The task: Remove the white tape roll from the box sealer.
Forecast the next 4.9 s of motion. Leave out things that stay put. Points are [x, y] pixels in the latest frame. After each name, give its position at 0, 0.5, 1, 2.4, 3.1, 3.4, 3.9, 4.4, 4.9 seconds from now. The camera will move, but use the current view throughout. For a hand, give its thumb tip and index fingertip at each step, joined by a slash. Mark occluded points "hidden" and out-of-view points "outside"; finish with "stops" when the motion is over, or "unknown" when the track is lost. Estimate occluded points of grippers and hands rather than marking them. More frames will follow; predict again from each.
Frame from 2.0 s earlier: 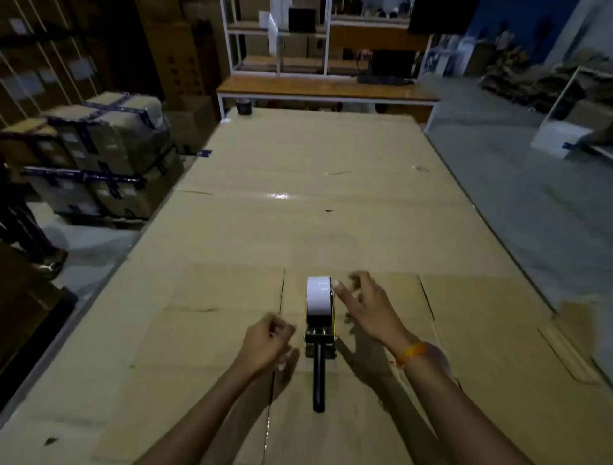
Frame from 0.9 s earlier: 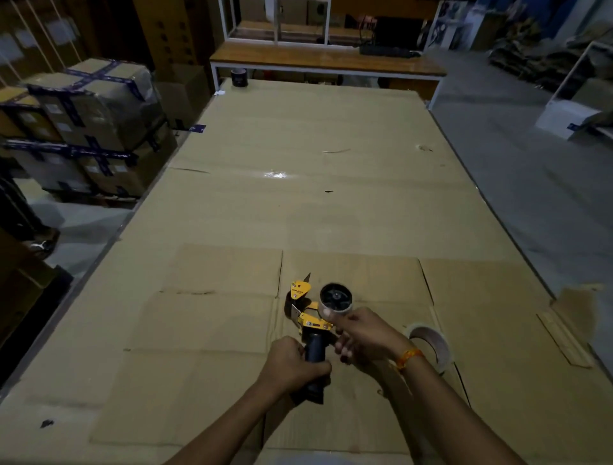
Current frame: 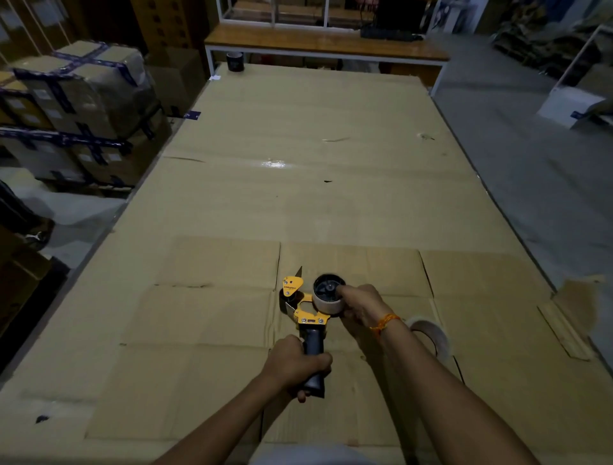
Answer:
yellow and black box sealer: [310, 318] [311, 320] [310, 321] [308, 321] [298, 318] [293, 320] [287, 323] [290, 326] [293, 326]
white tape roll: [329, 294] [329, 293] [329, 294] [326, 288] [301, 272] [296, 272] [282, 273] stops
left hand: [330, 362]/[316, 368] [330, 363]/[314, 369] [326, 362]/[314, 368] [329, 360]/[318, 369] [322, 286]/[304, 259] [311, 291]/[302, 260] [296, 294]/[287, 263] [296, 296]/[293, 263] [299, 298]/[292, 265]
right hand: [336, 291]/[343, 302] [337, 289]/[342, 299] [337, 290]/[344, 302] [329, 279]/[342, 281] [309, 254]/[314, 255] [311, 294]/[305, 259] [302, 298]/[300, 262] stops

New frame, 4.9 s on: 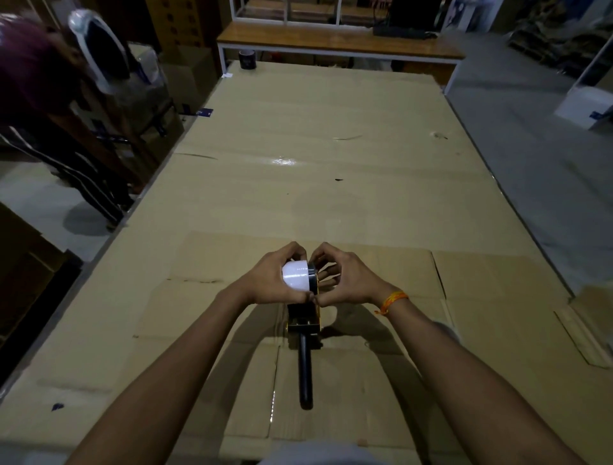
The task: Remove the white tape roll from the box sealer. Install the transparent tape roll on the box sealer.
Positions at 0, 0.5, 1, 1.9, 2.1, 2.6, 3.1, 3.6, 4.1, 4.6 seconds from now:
yellow and black box sealer: [304, 324] [304, 324] [302, 325] [305, 326] [307, 319] [304, 312] [322, 308] stops
white tape roll: [296, 275] [294, 275] [291, 275] [286, 280] [270, 273] [268, 262] [340, 267] [402, 281] stops
transparent tape roll: [444, 336] [444, 336] [444, 336] [444, 336] [444, 336] [444, 336] [444, 336] [444, 336] [478, 339] [410, 285]
left hand: [310, 296]/[304, 263] [309, 296]/[304, 265] [303, 296]/[303, 266] [299, 301]/[295, 269] [285, 292]/[276, 268] [292, 277]/[262, 252] [355, 280]/[335, 234] [364, 283]/[346, 262] [330, 331]/[301, 343] [336, 339]/[318, 356]
right hand: [315, 298]/[314, 263] [315, 298]/[314, 263] [316, 297]/[315, 264] [316, 300]/[314, 265] [326, 292]/[328, 260] [328, 297]/[327, 266] [334, 300]/[348, 247] [391, 295]/[409, 282] [411, 359]/[429, 326] [357, 298]/[385, 252]

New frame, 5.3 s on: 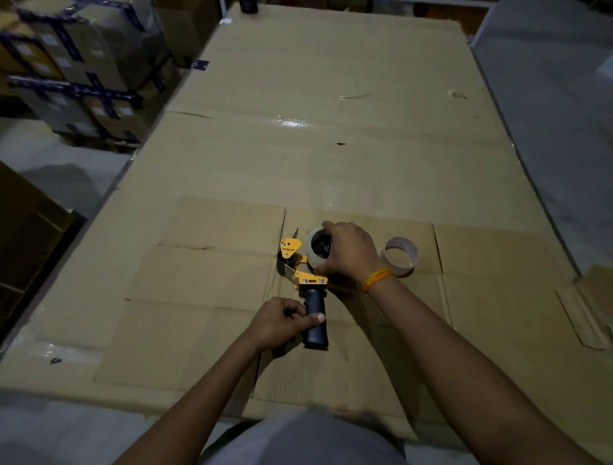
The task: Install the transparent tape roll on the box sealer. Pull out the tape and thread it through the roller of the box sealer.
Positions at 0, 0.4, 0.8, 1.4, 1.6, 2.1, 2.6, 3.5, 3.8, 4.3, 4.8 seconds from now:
transparent tape roll: [323, 248] [324, 251] [322, 260] [317, 261] [316, 259] stops
left hand: [322, 315]/[311, 324] [322, 313]/[310, 325] [321, 316]/[309, 327] [323, 332]/[302, 343] [304, 326]/[299, 334] [304, 267]/[298, 263] [292, 265]/[289, 256] [307, 270]/[288, 266] [291, 260]/[293, 253] [290, 266]/[286, 261] [285, 283]/[285, 283]
right hand: [314, 270]/[326, 232] [323, 279]/[320, 234] [329, 277]/[307, 229] [306, 294]/[285, 278] [298, 300]/[312, 257] [309, 311]/[325, 312] [308, 311]/[323, 312] [312, 310]/[326, 315] [312, 310]/[327, 313] [314, 307]/[328, 310] [317, 306]/[331, 309]

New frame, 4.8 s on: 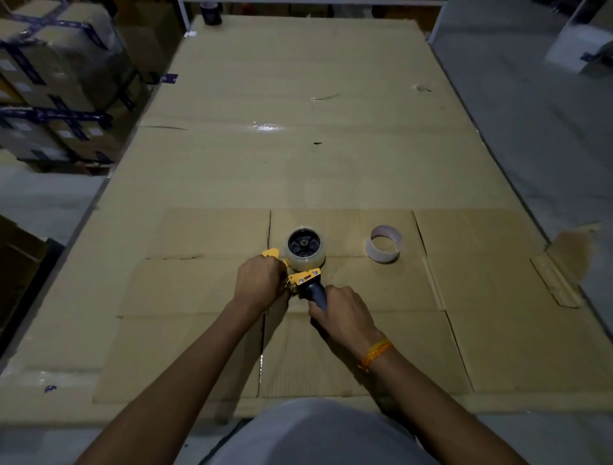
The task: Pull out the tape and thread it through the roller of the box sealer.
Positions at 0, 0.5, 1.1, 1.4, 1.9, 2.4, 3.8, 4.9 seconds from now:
yellow and black box sealer: [304, 277] [303, 278] [311, 275] [313, 275] [313, 275] [317, 276] [314, 289] [317, 289]
transparent tape roll: [305, 247] [303, 248] [297, 250] [297, 248] [296, 248] [301, 250] [306, 260] hidden
left hand: [278, 281]/[278, 281] [273, 290]/[265, 289] [257, 290]/[257, 287] [258, 298]/[259, 292] [271, 306]/[262, 290] [270, 309]/[256, 285] [278, 257]/[272, 261] [301, 226]/[293, 226]
right hand: [312, 299]/[326, 301] [314, 300]/[327, 302] [332, 297]/[336, 289] [328, 295]/[335, 283] [320, 293]/[329, 278] [326, 292]/[328, 285] [325, 313]/[322, 313] [310, 321]/[313, 330]

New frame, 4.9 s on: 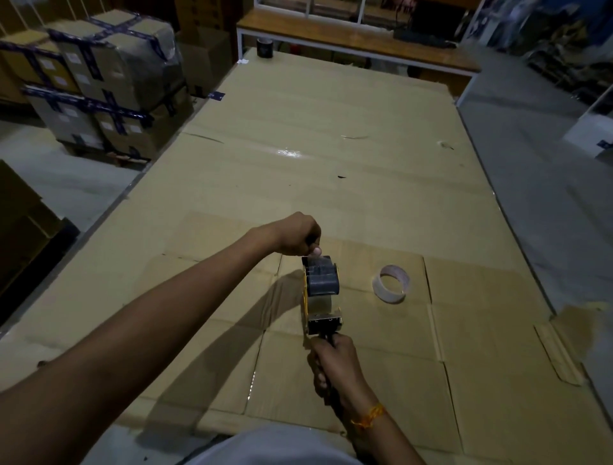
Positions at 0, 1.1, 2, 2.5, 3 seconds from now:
yellow and black box sealer: [323, 314] [322, 309] [328, 305] [340, 272] [317, 286]
left hand: [318, 251]/[310, 249] [311, 258]/[313, 258] [304, 262]/[314, 261] [298, 271]/[301, 278] [291, 318]/[290, 330]
right hand: [310, 345]/[312, 354] [331, 311]/[317, 339] [317, 304]/[323, 345] [326, 290]/[323, 303] [309, 315]/[325, 309]

